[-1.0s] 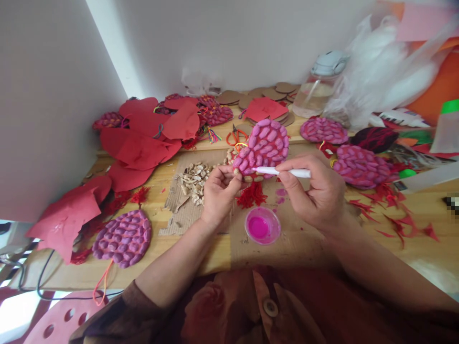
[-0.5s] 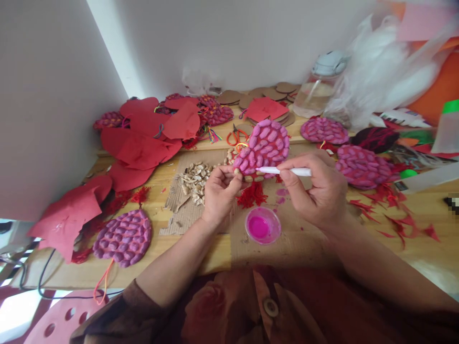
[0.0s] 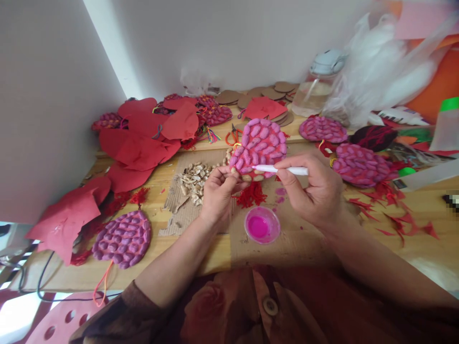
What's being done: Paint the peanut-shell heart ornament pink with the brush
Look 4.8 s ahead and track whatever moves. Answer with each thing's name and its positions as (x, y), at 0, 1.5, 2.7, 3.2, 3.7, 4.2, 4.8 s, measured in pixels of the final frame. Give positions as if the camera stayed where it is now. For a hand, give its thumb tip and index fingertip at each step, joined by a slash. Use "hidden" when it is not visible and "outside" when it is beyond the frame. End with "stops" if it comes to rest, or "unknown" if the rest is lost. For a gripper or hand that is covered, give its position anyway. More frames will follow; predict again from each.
pink peanut-shell heart ornament: (260, 148) (257, 148) (251, 149) (249, 149) (251, 148) (258, 147) (259, 147)
white paint brush: (281, 170) (280, 171) (286, 186) (263, 218) (258, 223) (290, 178) (281, 173)
right hand: (282, 172)/(279, 168) (279, 174)/(276, 171) (283, 190)/(283, 186) (262, 221)/(262, 224) (261, 221)/(263, 228) (293, 184)/(287, 175) (283, 178)/(279, 171)

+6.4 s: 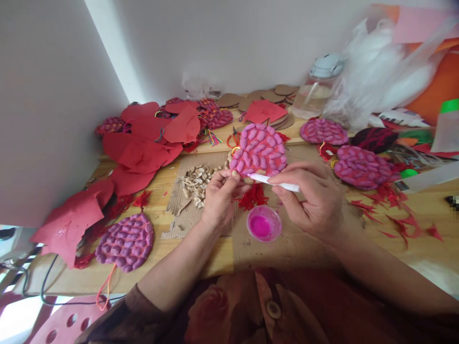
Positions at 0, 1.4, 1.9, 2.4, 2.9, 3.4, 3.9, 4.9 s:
white paint brush: (274, 183) (271, 184) (270, 185) (266, 190) (262, 191) (268, 188) (276, 181) (276, 180)
right hand: (278, 186)/(274, 183) (274, 186)/(272, 185) (271, 187)/(270, 186) (265, 192)/(263, 190) (260, 195)/(261, 195) (267, 191)/(266, 191) (277, 183)/(275, 182) (279, 183)/(275, 182)

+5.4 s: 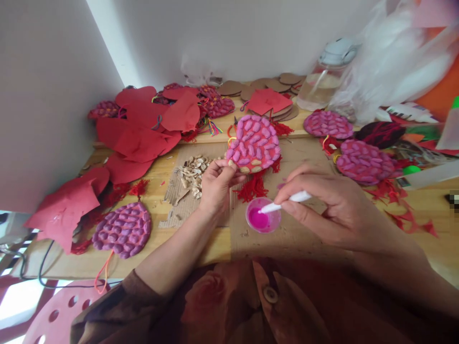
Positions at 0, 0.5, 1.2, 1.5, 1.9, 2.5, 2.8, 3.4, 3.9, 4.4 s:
white paint brush: (285, 203) (267, 213) (265, 209) (265, 212) (267, 215) (273, 203) (272, 208) (272, 209) (273, 203) (276, 199)
right hand: (284, 205)/(278, 201) (266, 214)/(264, 214) (267, 212)/(264, 211) (266, 215)/(262, 213) (268, 218)/(264, 217) (276, 204)/(268, 205) (274, 210)/(266, 213) (273, 212)/(265, 213) (274, 205)/(268, 206) (278, 202)/(271, 202)

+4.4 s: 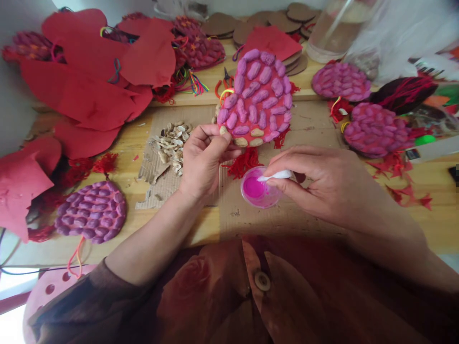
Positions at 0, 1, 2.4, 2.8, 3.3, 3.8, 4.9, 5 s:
pink peanut-shell heart ornament: (257, 99) (252, 97) (252, 93) (253, 93) (253, 90) (253, 89) (254, 63) (258, 61)
white paint brush: (275, 176) (290, 167) (281, 175) (300, 165) (322, 148) (336, 137) (319, 145) (318, 144)
small clear cup of pink paint: (260, 187) (270, 179) (267, 186) (282, 176) (301, 157) (311, 145) (296, 153) (294, 152)
left hand: (236, 127)/(221, 135) (232, 125)/(219, 134) (231, 125)/(217, 132) (231, 126)/(217, 132) (231, 125)/(214, 130) (232, 129)/(215, 130) (223, 115)/(212, 111) (224, 118)/(214, 116)
right hand: (277, 179)/(268, 180) (295, 169)/(279, 171) (286, 178)/(272, 177) (302, 169)/(287, 167) (317, 156)/(313, 147) (326, 145)/(327, 133) (310, 149)/(313, 142) (311, 149)/(314, 140)

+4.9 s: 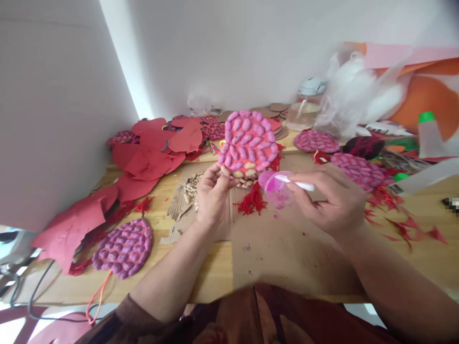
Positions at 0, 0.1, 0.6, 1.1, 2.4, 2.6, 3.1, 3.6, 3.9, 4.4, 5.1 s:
pink peanut-shell heart ornament: (249, 143) (250, 143) (242, 147) (245, 151) (243, 146) (248, 147) (260, 153) (271, 152) (272, 153) (248, 145) (243, 146)
white paint brush: (295, 183) (294, 182) (291, 187) (272, 207) (270, 217) (258, 223) stops
small clear cup of pink paint: (281, 188) (280, 188) (278, 194) (261, 211) (258, 214) stops
left hand: (233, 169)/(226, 166) (234, 170)/(228, 169) (232, 173)/(224, 174) (235, 173)/(227, 175) (234, 175)/(224, 176) (237, 176)/(226, 178) (245, 182)/(234, 181) (250, 184)/(242, 180) (250, 182)/(244, 179) (236, 174)/(230, 174) (234, 172)/(228, 172)
right hand: (292, 186)/(289, 181) (293, 186)/(289, 180) (289, 191)/(285, 186) (272, 208)/(269, 209) (268, 221)/(264, 208) (292, 183)/(283, 187) (284, 175)/(279, 173) (288, 174)/(282, 169) (287, 174)/(282, 172) (282, 189)/(284, 200) (288, 194)/(279, 192)

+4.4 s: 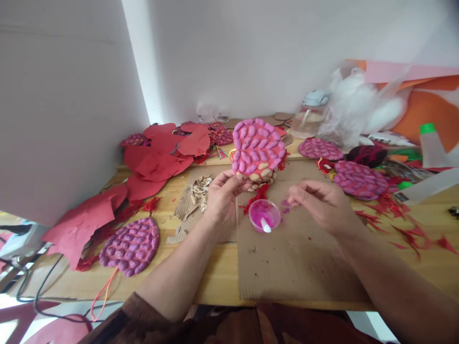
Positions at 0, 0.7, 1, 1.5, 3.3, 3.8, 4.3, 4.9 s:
pink peanut-shell heart ornament: (257, 149) (252, 150) (250, 153) (247, 154) (244, 155) (244, 149) (245, 152) (256, 157)
white paint brush: (265, 225) (265, 225) (265, 225) (265, 225) (265, 225) (265, 225) (265, 225) (268, 215)
right hand: (289, 192)/(290, 203) (295, 196)/(286, 195) (296, 187)/(288, 179) (291, 201)/(292, 163) unknown

